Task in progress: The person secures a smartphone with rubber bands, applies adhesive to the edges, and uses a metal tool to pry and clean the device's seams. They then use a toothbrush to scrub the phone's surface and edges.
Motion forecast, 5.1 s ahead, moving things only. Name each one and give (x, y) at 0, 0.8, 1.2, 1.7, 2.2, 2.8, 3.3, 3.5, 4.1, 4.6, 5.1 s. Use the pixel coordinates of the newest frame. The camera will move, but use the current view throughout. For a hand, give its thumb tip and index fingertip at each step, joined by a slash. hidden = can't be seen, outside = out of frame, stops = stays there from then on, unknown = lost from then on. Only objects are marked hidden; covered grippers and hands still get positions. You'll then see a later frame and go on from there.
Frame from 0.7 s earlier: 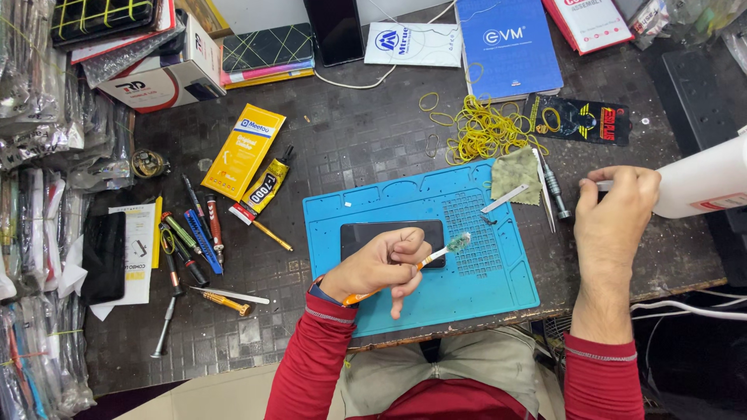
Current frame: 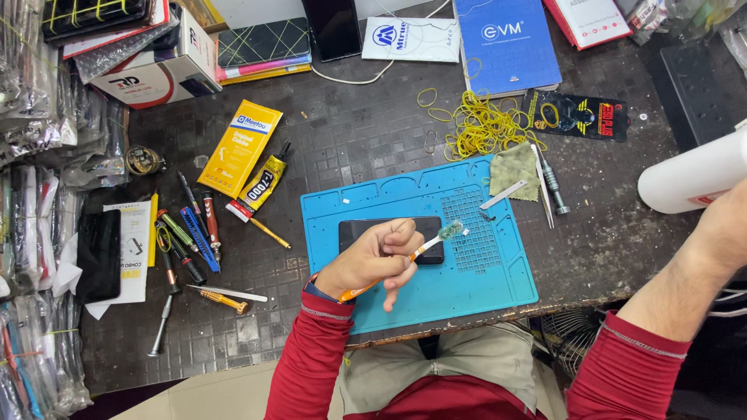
orange and white toothbrush: (404, 261) (388, 250) (388, 248) (388, 249) (387, 245) (410, 240) (427, 244) (437, 248) (494, 262) (483, 305) (463, 307)
black smartphone with silver edge: (390, 240) (390, 240) (390, 240) (390, 240) (390, 240) (390, 240) (390, 240) (390, 240) (390, 246) (381, 258) (397, 268)
left hand: (407, 265)/(388, 246) (392, 252)/(370, 237) (392, 250)/(370, 235) (392, 250)/(369, 235) (389, 247)/(366, 233) (416, 239)/(392, 239) (434, 250)/(413, 254) (435, 256)/(417, 253) (426, 276)/(410, 218) (410, 284)/(375, 222) (394, 301)/(421, 230)

